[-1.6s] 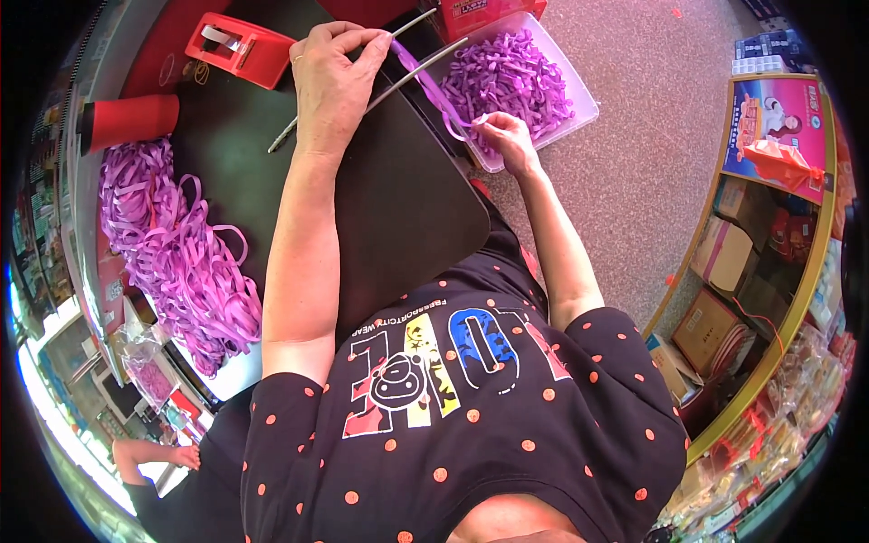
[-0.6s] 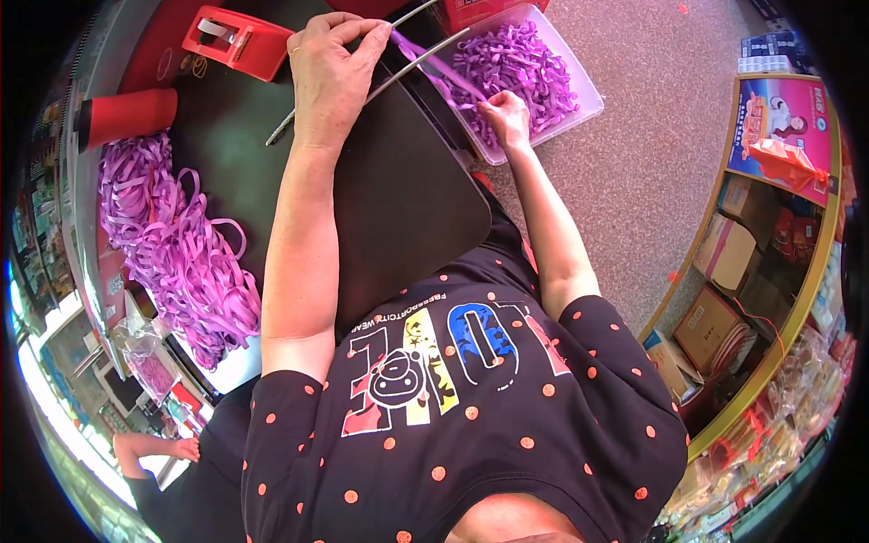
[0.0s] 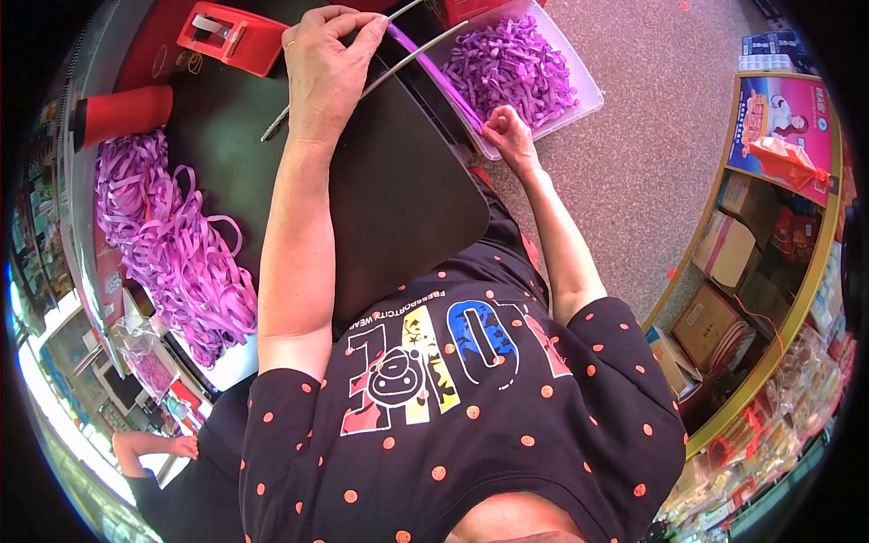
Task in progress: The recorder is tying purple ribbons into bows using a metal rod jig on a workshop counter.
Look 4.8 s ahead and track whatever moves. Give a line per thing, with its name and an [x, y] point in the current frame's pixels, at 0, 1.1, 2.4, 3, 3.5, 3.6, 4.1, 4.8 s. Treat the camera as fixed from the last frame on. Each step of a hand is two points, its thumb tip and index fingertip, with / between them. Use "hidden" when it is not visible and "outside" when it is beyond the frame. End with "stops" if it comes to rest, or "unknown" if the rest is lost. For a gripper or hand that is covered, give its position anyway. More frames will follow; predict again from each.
purple ribbon: [437, 77] [486, 126] outside [443, 36] [456, 78] [459, 80] [458, 85] [395, 10]
left hand: [388, 19]/[376, 14] [385, 15]/[376, 10] [404, 30]/[403, 20] [386, 38]/[390, 23] [393, 28]/[392, 17] [393, 29]/[392, 16] [393, 32]/[394, 15] [392, 37]/[388, 24]
right hand: [482, 129]/[490, 122] [553, 242]/[565, 239] unknown

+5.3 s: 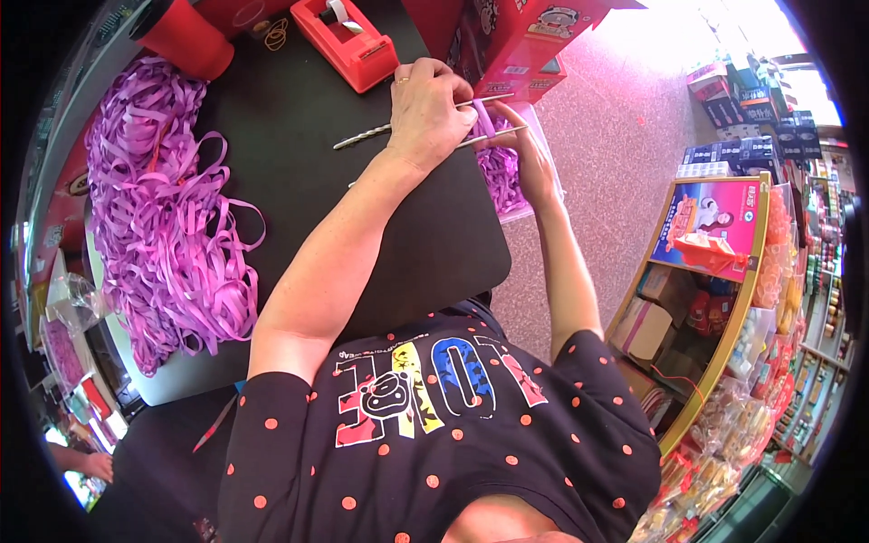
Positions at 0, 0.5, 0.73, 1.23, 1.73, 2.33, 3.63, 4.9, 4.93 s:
left hand: [466, 106]/[465, 92] [527, 176]/[542, 190] [493, 126]/[535, 134] [470, 130]/[518, 125] [470, 136]/[514, 126] unknown
right hand: [524, 121]/[498, 106] [544, 127]/[517, 128] [538, 111]/[514, 118] [543, 136]/[522, 128] [432, 28]/[425, 23] [378, 13]/[390, 20] [534, 147]/[530, 141] [499, 114]/[500, 115] [498, 115]/[500, 116]

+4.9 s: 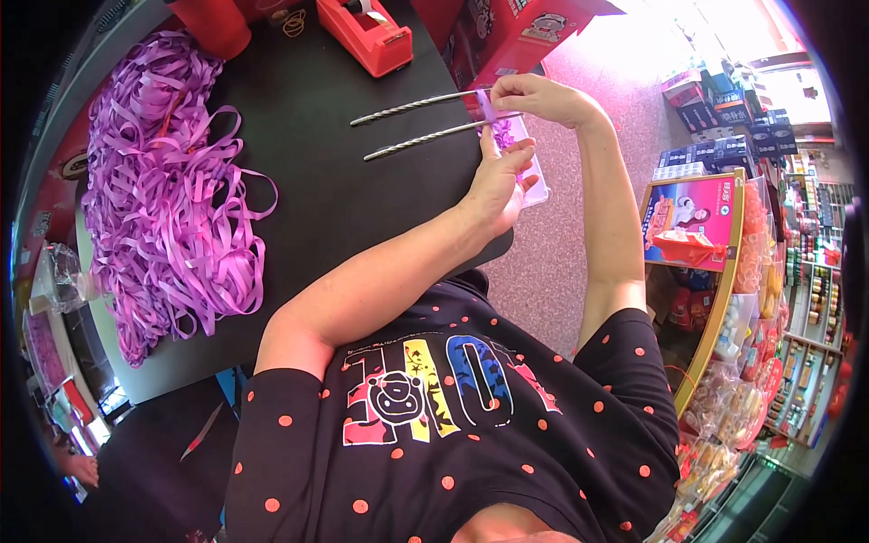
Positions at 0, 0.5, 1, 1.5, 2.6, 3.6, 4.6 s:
left hand: [532, 145]/[497, 120] [531, 146]/[496, 120] [527, 163]/[488, 127] [525, 166]/[484, 134] [523, 165]/[500, 120] [526, 165]/[495, 125] [532, 170]/[505, 119]
right hand: [495, 105]/[495, 107] [488, 108]/[494, 107] [484, 114]/[468, 113] [481, 118]/[461, 121] [506, 98]/[497, 108] [498, 97]/[485, 110] [492, 100]/[482, 106]

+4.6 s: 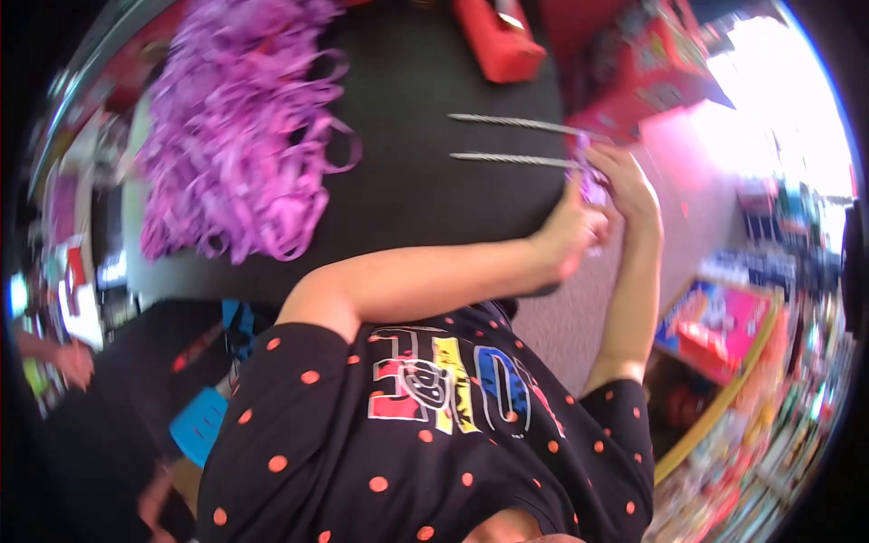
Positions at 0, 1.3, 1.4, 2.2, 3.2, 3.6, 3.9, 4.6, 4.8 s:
purple ribbon: hidden outside outside [417, 72] [640, 142] [564, 129] [605, 123] [568, 140] [561, 145]
left hand: [602, 231]/[595, 171] outside outside outside [623, 83]/[621, 77] [572, 72]/[569, 69] [607, 63]/[608, 58] [578, 125]/[578, 118] [571, 132]/[567, 125]
right hand: [590, 147]/[578, 148] [693, 196]/[696, 168] [697, 197]/[701, 159] [490, 100]/[458, 86] [661, 188]/[657, 175] [579, 156]/[570, 153] [607, 162]/[599, 155] [567, 149]/[559, 144] [568, 149]/[558, 143]

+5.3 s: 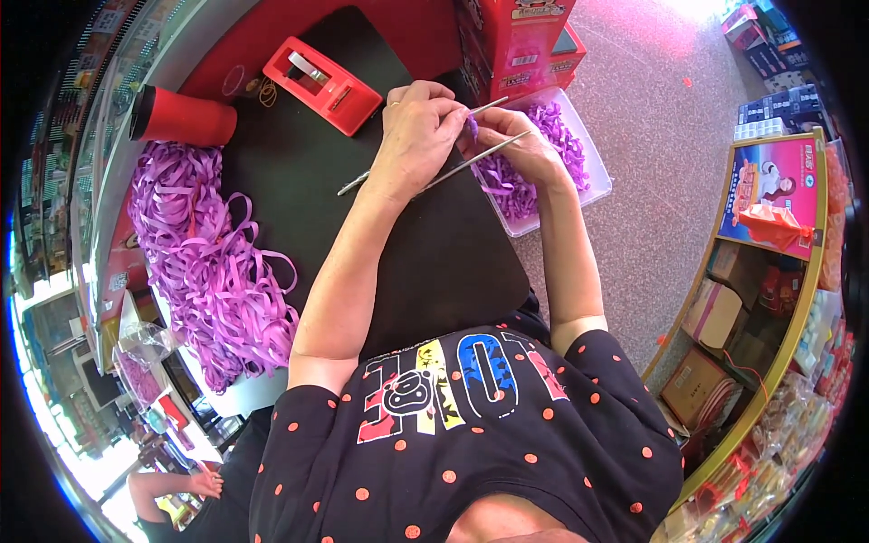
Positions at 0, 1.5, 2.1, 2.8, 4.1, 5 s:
purple ribbon: [472, 130] [497, 182] [535, 221] [567, 185] [509, 165] [490, 100]
right hand: [474, 126]/[459, 124] [526, 251]/[525, 242] [574, 324]/[581, 322] [720, 332]/[757, 245] [565, 202]/[550, 182] [577, 20]/outside

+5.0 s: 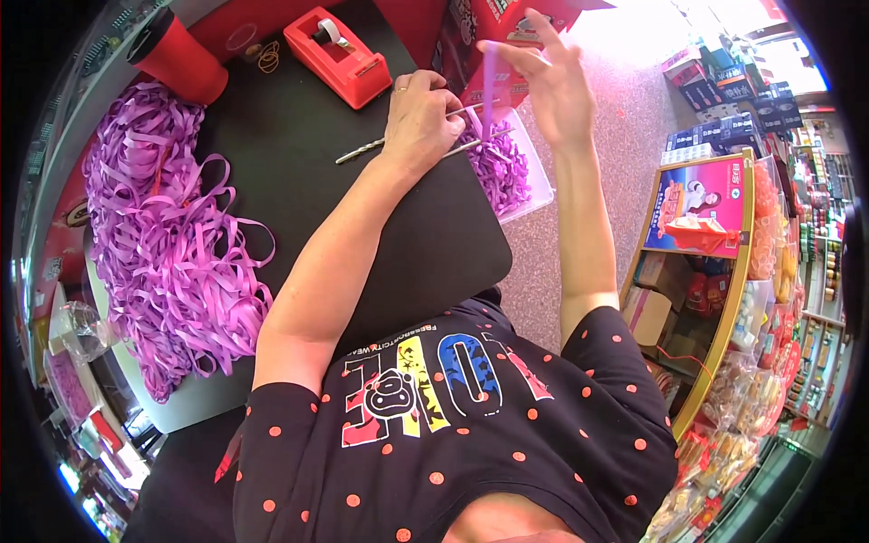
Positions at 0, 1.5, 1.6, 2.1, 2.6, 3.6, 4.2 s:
purple ribbon: [487, 98] [476, 125] [474, 123] [471, 122] [478, 123] [470, 136] [477, 123]
left hand: [455, 119]/[456, 105] [498, 139]/[524, 152] [483, 130]/[517, 137] [479, 130]/[519, 128] [484, 130]/[513, 129] [486, 133]/[524, 126] [522, 158]/[493, 132]
right hand: [579, 46]/[527, 14] [538, 127]/[513, 130] [538, 127]/[513, 131] [453, 54]/[446, 44] [362, 41]/[374, 50] [398, 75]/[409, 73] [536, 160]/[532, 155]

